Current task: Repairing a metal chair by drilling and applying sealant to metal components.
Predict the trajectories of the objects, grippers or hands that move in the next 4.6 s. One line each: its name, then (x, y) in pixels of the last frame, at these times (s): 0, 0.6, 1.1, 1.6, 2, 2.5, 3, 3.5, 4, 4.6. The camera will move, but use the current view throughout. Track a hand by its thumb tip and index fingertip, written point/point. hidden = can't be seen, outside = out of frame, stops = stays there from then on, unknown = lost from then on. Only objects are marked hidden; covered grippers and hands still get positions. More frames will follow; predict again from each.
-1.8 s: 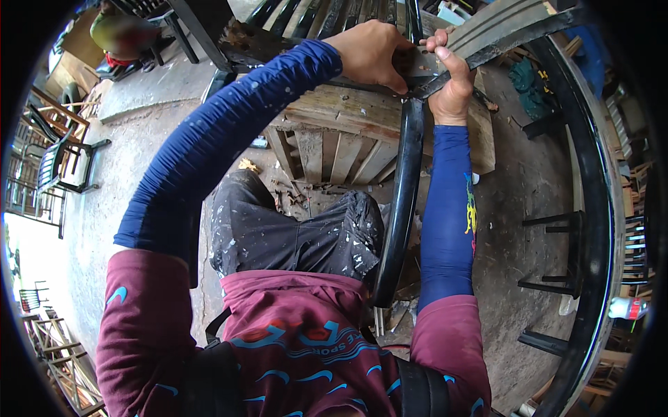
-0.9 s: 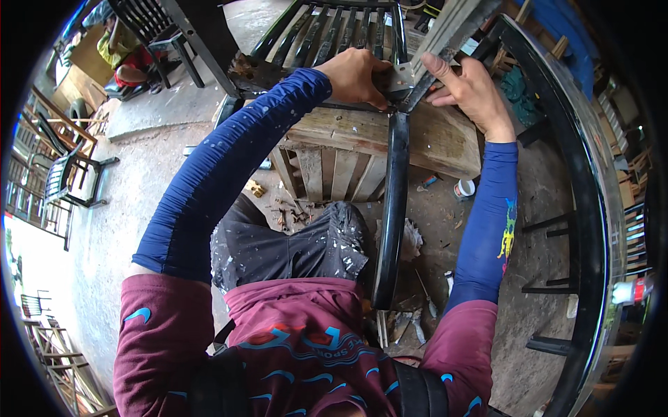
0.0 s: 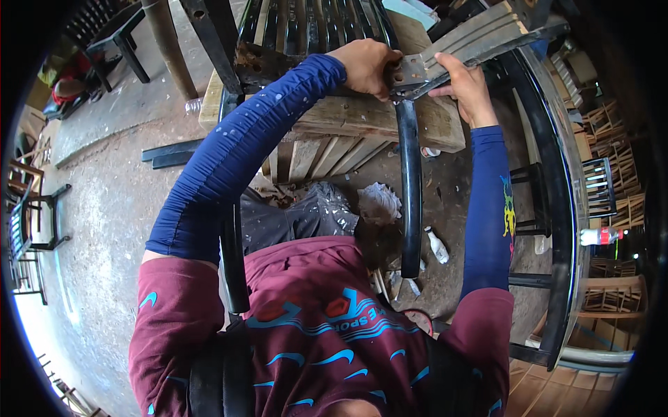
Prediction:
curved grooved wooden rail: (475, 46) (452, 39) (473, 35) (457, 39) (475, 47) (474, 44) (477, 51) (485, 35) (527, 67) (509, 102)
wooden corner block with holes: (407, 73) (403, 65) (392, 74) (398, 68) (400, 74) (396, 74) (397, 78) (396, 55) (404, 47) (308, 37)
black chair leg with bracket: (543, 8) hidden hidden hidden hidden (541, 11) (544, 4) hidden hidden (602, 71)
left hand: (383, 96)/(396, 60) (374, 85)/(393, 56) (347, 107)/(360, 57) (384, 98)/(382, 51) (377, 98)/(381, 57) (372, 97)/(373, 57) (378, 100)/(380, 62) (376, 80)/(374, 41) (377, 80)/(400, 67) (319, 77)/(320, 45)
right hand: (436, 57)/(433, 55) (428, 41)/(426, 41) (436, 49)/(430, 48) (433, 44)/(431, 41) (452, 50)/(440, 34) (439, 52)/(441, 36) (442, 60)/(446, 37) (464, 42)/(462, 19) (520, 66)/(505, 35) (517, 104)/(496, 67)

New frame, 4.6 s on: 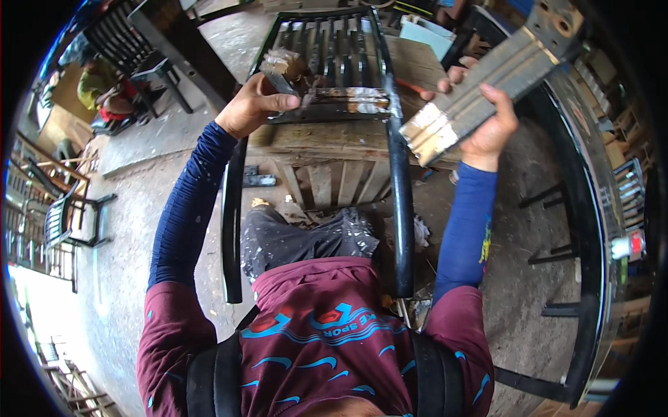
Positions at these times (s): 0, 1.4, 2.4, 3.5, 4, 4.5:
curved grooved wooden rail: (485, 92) (437, 175) (439, 164) (447, 164) (322, 205) (165, 298)
wooden corner block with holes: (284, 73) (314, 138) (322, 139) (340, 139) hidden hidden
black chair leg with bracket: (564, 16) (453, 96) (464, 67) (427, 16) (124, 258) (97, 332)
left hand: (301, 103)/(306, 77) (323, 155)/(314, 144) (302, 146)/(305, 153) (373, 22)/outside unknown
right hand: (491, 89)/(465, 60) (453, 149)/(435, 154) (458, 153)/(435, 155) (456, 155)/(440, 151) (379, 127)/(327, 116) (418, 243)/(415, 230)

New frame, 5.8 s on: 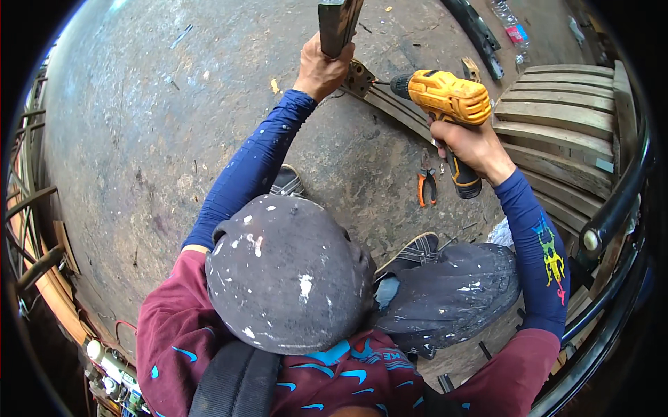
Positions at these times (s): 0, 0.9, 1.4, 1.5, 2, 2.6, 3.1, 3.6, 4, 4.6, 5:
curved grooved wooden rail: (397, 107) (381, 96) (389, 100) (394, 103) (398, 96) (409, 105) (405, 109) (401, 108) (403, 107) (402, 110) (395, 109)
black chair leg with bracket: (338, 26) (344, 32) (345, 37) (347, 39) (339, 42) (371, 54) (349, 43) (341, 36) (341, 36) (328, 35) (326, 38)
yellow cordless drill: (447, 99) (434, 129) (454, 109) (462, 95) (472, 127) (457, 81) (456, 94) (459, 88) (462, 94) (463, 104) (457, 108)
left hand: (355, 43)/(353, 34) (354, 46)/(351, 38) (355, 50)/(354, 38) (357, 51)/(355, 37) (357, 54)/(361, 41) (374, 58)/(372, 45) (369, 55)/(362, 51) (363, 51)/(361, 40) (363, 51)/(362, 40) (356, 48)/(355, 35) (353, 52)/(351, 39)
right hand: (432, 129)/(428, 125) (426, 157)/(427, 133) (432, 138)/(429, 130) (438, 122)/(434, 121) (439, 140)/(433, 141) (443, 109)/(437, 99) (436, 122)/(438, 130) (439, 121)/(439, 128) (441, 125)/(443, 132) (445, 135)/(440, 137) (437, 141)/(432, 140)

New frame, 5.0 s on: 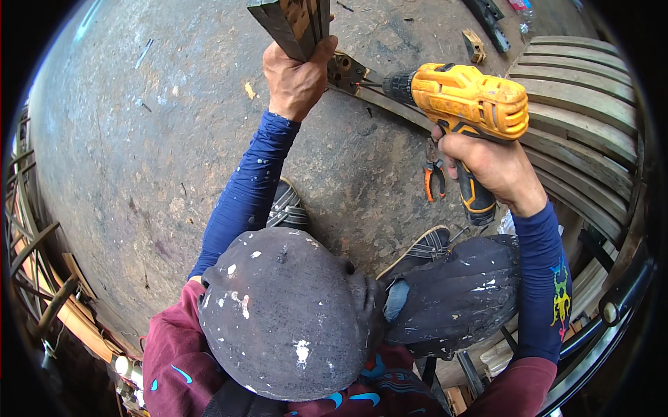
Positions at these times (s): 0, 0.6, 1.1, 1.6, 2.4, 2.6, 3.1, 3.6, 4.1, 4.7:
curved grooved wooden rail: (391, 104) (380, 96) (378, 97) (385, 94) (389, 100) (390, 104) (336, 126) (320, 156) (308, 183) (308, 183)
black chair leg with bracket: (296, 29) (307, 32) (285, 44) (259, 48) (277, 62) (265, 57) (175, 165) (144, 256) (108, 305) (360, 29)
yellow cordless drill: (467, 102) (446, 93) (448, 100) (477, 113) (486, 148) (488, 150) (437, 157) (294, 210) (329, 226) (492, 215)
left hand: (332, 41)/(327, 25) (332, 39)/(328, 21) (328, 42)/(318, 24) (319, 31)/(306, 9) (329, 31)/(324, 13) (323, 36)/(316, 20) (252, 85)/(234, 63) (199, 159)/(185, 136) (175, 184)/(156, 168) (325, 11)/outside
right hand: (445, 144)/(438, 141) (423, 134)/(423, 140) (424, 142)/(424, 143) (446, 157)/(445, 166) (452, 185)/(447, 183) (452, 188)/(450, 193) (408, 201)/(405, 204) (301, 240)/(283, 224) (327, 259)/(311, 236) (512, 222)/(516, 201)

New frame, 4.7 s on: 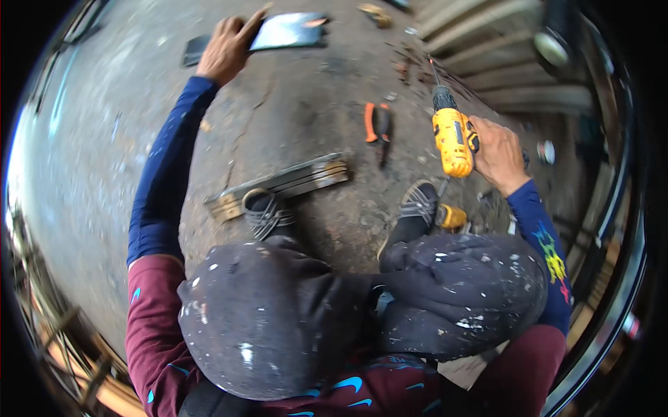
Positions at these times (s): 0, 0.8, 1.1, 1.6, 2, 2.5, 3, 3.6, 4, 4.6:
curved grooved wooden rail: (282, 186) (282, 186) (282, 186) (280, 130) (303, 78) (371, 84) (346, 80) (555, 210) (591, 228) hidden
black chair leg with bracket: (261, 36) (324, 49) (367, 38) stops
yellow cordless drill: (454, 141) (488, 169) (488, 171) (494, 176) stops
left hand: (244, 39)/(262, 12) (302, 66)/(317, 36) (313, 83)/(321, 51) (285, 131)/(297, 107) (297, 89)/(303, 62) (360, 87)/(385, 68) (392, 128)/(412, 122) unknown
right hand: (480, 141)/(473, 120) (487, 184)/(498, 175) (487, 187)/(500, 175) (422, 122)/(426, 106) (473, 153)/(481, 142) (495, 129)/(501, 118) (395, 146)/(393, 112) (557, 219)/(552, 205) (583, 257)/(592, 241) unknown

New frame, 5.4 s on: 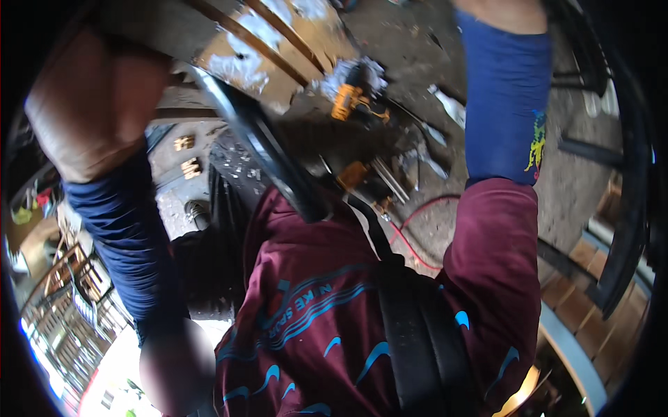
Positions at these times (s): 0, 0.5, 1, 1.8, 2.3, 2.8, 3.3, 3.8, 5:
curved grooved wooden rail: (198, 29) (80, 145) (56, 152) (57, 127) (51, 91) (71, 93) hidden hidden hidden
white glue bottle: (450, 106) (450, 106) (453, 55) hidden hidden hidden hidden hidden hidden

